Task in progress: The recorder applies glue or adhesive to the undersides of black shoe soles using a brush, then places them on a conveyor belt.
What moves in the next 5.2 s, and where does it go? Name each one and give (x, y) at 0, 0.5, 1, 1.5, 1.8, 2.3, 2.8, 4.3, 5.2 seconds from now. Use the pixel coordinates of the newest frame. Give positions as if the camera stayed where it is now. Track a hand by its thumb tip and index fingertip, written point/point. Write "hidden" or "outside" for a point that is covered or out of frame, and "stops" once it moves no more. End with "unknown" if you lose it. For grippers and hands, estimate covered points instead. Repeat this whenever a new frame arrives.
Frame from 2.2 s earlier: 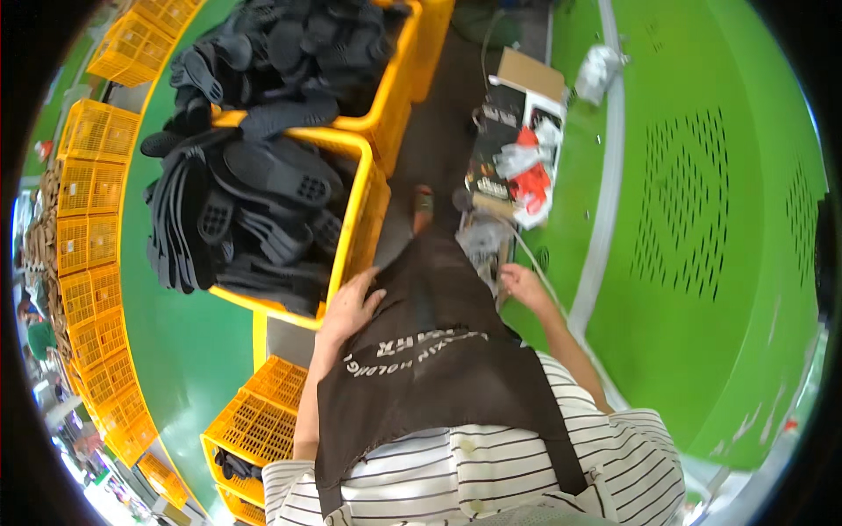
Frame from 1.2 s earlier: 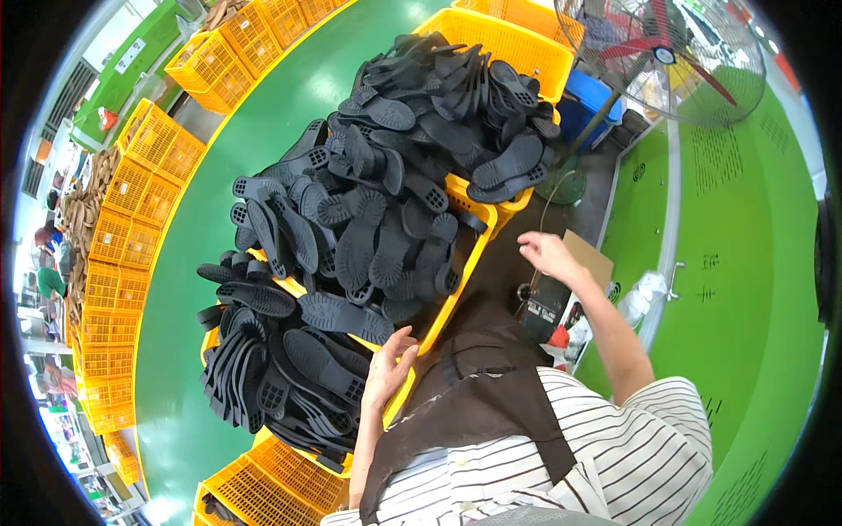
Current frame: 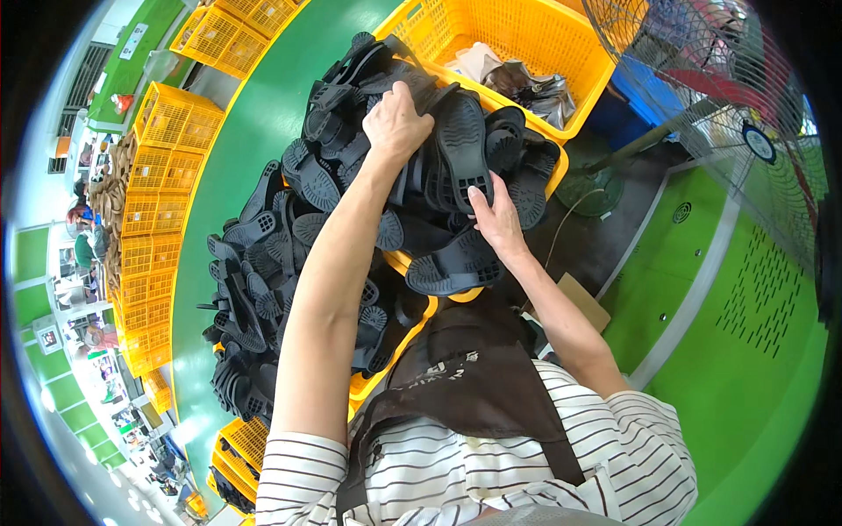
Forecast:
bunch of black shoe soles: (410, 118) (399, 125) (345, 142) (339, 234) (363, 298) (357, 358) (343, 374) (367, 396) (370, 375)
small stack of black shoe soles: (462, 145) (450, 157) (492, 159) (349, 250) (375, 312) (358, 370) hidden hidden hidden
black shoe sole: (454, 260) (454, 260) (454, 260) (454, 260) (454, 260) (454, 260) (454, 260) (456, 273) (425, 276)
left hand: (422, 114)/(401, 99) (402, 123)/(379, 109) (321, 142)/(307, 139) (325, 233)/(321, 219) (343, 293)/(340, 274) (312, 350)/(339, 323) (300, 361)/(308, 367) (288, 366)/(303, 388) (298, 358)/(311, 374)
right hand: (471, 190)/(487, 172) (441, 190)/(449, 172) (506, 202)/(496, 175) (387, 306)/(384, 239) (374, 348)/(370, 274) (368, 395)/(364, 330) (348, 429)/(308, 400) (503, 281)/(489, 247) (462, 310)/(446, 262)

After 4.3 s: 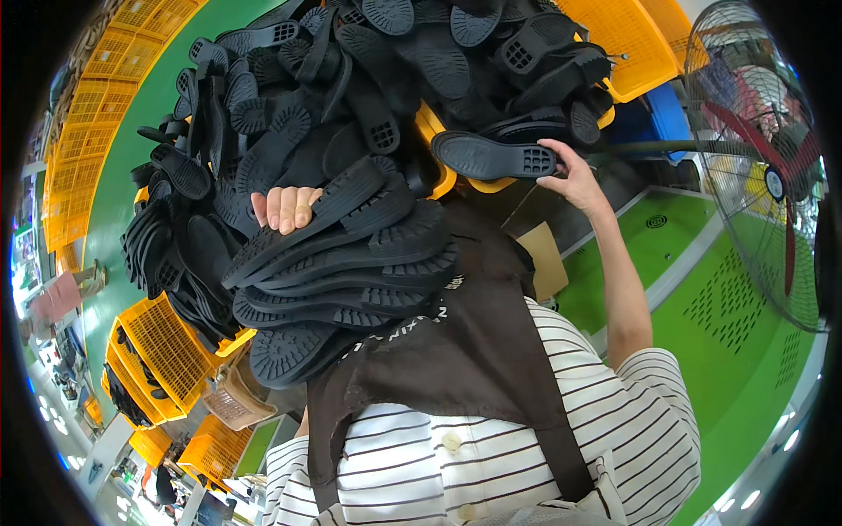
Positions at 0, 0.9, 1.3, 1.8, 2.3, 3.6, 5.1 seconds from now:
bunch of black shoe soles: (345, 270) (348, 248) (331, 223) (350, 264) (356, 248) (399, 269) (329, 308)
black shoe sole: (495, 156) (499, 128) (319, 303) (357, 347) (354, 335) (390, 332) (350, 366)
black shoe sole: (492, 172) (492, 172) (492, 172) (474, 164) (463, 90) (382, 240) (339, 293)
black shoe sole: hidden hidden (539, 40) (539, 40) (539, 40) (549, 47) (290, 214)
left hand: (254, 194)/(270, 229) (270, 189)/(287, 212) (256, 184)/(275, 211) (227, 219)/(259, 259) (245, 218)/(241, 181) (281, 190)/(303, 165) (240, 188)/(274, 132)
right hand: (543, 182)/(539, 144) (527, 180)/(528, 124) (377, 344)/(322, 265) (489, 179)/(471, 134) (493, 140)/(483, 86) (588, 60)/(577, 42) (440, 183)/(361, 147)

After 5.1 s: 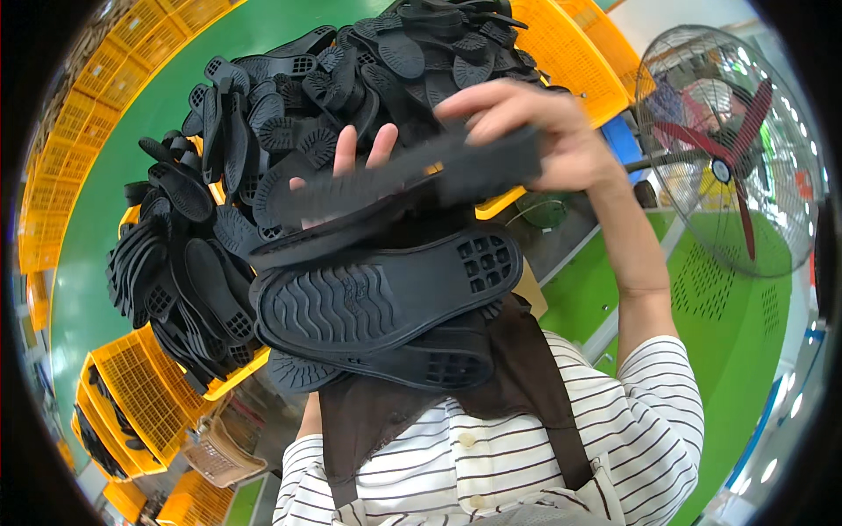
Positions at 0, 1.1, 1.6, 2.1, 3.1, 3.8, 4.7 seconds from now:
bunch of black shoe soles: (382, 302) (349, 344) (292, 391) (270, 522) outside outside outside
black shoe sole: (401, 362) (380, 364) (326, 405) hidden hidden hidden hidden
black shoe sole: (388, 289) (347, 315) (287, 376) hidden hidden hidden outside
black shoe sole: (408, 178) (296, 295) (235, 369) hidden hidden hidden hidden
black shoe sole: hidden (546, 112) (369, 53) (238, 520) outside outside outside
left hand: (293, 185)/(348, 131) (284, 328)/(346, 334) (243, 391)/(281, 386) (243, 503)/(245, 496) outside outside outside
right hand: (507, 171)/(472, 133) (543, 99)/(533, 89) (316, 29)/(319, 40) (237, 522)/(217, 515) outside outside outside

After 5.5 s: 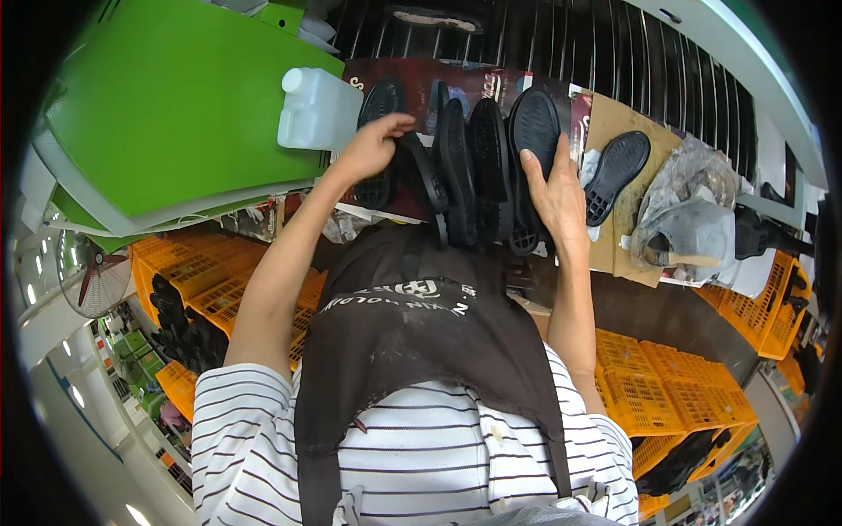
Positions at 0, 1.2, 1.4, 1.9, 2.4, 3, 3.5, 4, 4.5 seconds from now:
black shoe sole: (533, 158) (557, 153) (548, 151) (557, 167) (498, 184) (586, 239) (603, 240) (608, 242) (601, 234)
glue brush with pale handle: (689, 260) (689, 260) (689, 260) (689, 260) (689, 260) (687, 245) (679, 264) (669, 281) (666, 297)
left hand: (396, 142)/(410, 117) (441, 153)/(406, 120) (440, 152)/(407, 121) (444, 156)/(416, 122) (494, 192)/(526, 168) (569, 199)/(601, 256) (582, 202)/(618, 255) (586, 208)/(620, 257) (589, 276)/(619, 221)
right hand: (527, 154)/(569, 139) (547, 182)/(575, 160) (541, 185)/(565, 153) (551, 212)/(586, 191) (540, 275)/(587, 236) (673, 243)/(668, 247) (670, 254)/(671, 251) (662, 259)/(662, 261) (660, 271)/(655, 275)

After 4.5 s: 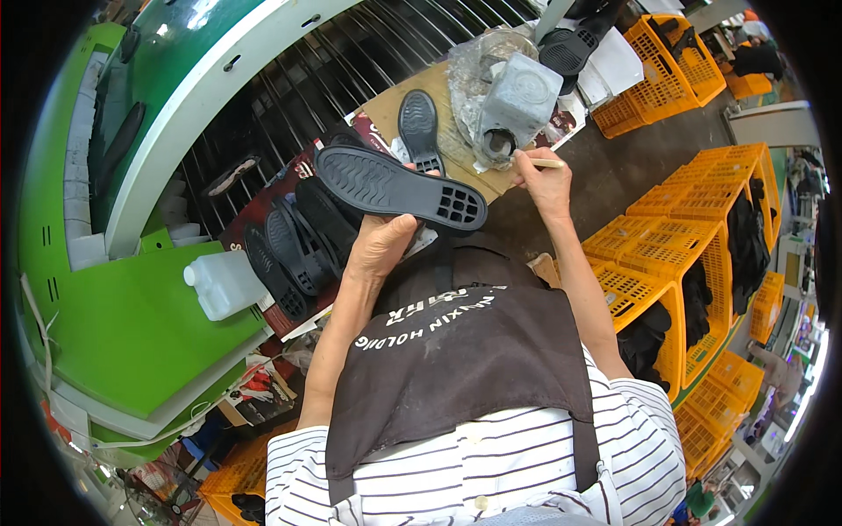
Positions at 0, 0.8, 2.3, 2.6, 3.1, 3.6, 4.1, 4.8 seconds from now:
black shoe sole: (401, 187) (367, 166) (459, 195) (431, 197) (411, 188) (389, 163) (400, 184) (427, 230)
glue brush with pale handle: (539, 162) (559, 154) (496, 156) (509, 124) (474, 166) (453, 195) (446, 218) (427, 209)
left hand: (416, 219)/(413, 165) (412, 185)/(386, 132) (471, 257)/(477, 208) (385, 196)/(457, 207) (357, 174)/(434, 190) (341, 150)/(404, 141) (362, 147)/(419, 145) (439, 217)/(466, 209)
right hand: (517, 153)/(519, 160) (550, 158)/(545, 150) (479, 149)/(478, 144) (496, 119)/(491, 117) (457, 159)/(453, 157) (433, 191)/(432, 187) (438, 211)/(435, 207) (450, 229)/(434, 206)

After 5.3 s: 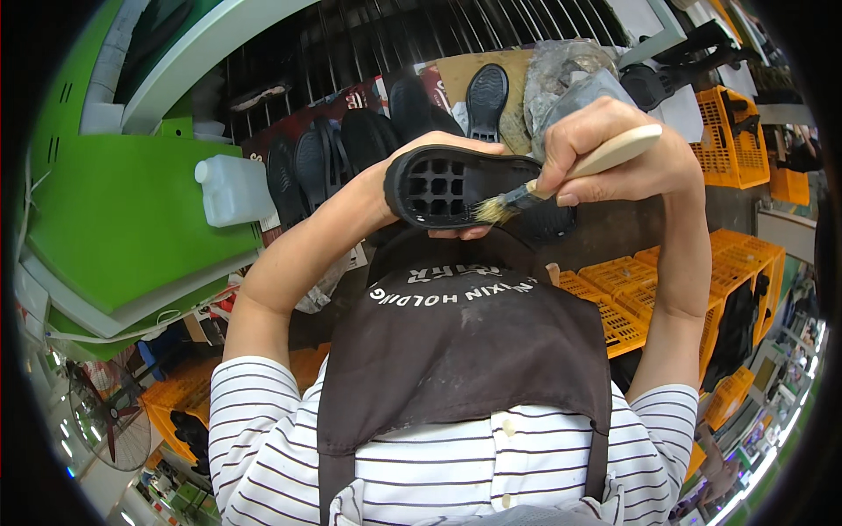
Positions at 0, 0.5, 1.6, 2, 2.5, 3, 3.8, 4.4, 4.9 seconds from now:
black shoe sole: (476, 188) (476, 168) (467, 156) (467, 159) (466, 151) (452, 146) (439, 117) (433, 134) (436, 155)
glue brush with pale handle: (566, 174) (569, 177) (518, 217) (563, 179) (530, 198) (496, 202) (535, 196) (542, 169) (568, 164)
left hand: (499, 141)/(506, 203) (453, 112)/(515, 160) (424, 116)/(486, 150) (436, 125)/(488, 155) (421, 121)/(478, 143) (406, 113)/(467, 136) (422, 115)/(439, 77) (395, 130)/(441, 130) (398, 153)/(446, 158)
right hand: (564, 203)/(552, 183) (564, 189)/(562, 167) (524, 228)/(509, 210) (551, 168)/(544, 159) (512, 197)/(502, 195) (499, 218)/(488, 204) (502, 186)/(507, 182) (554, 145)/(538, 156) (581, 164)/(563, 155)

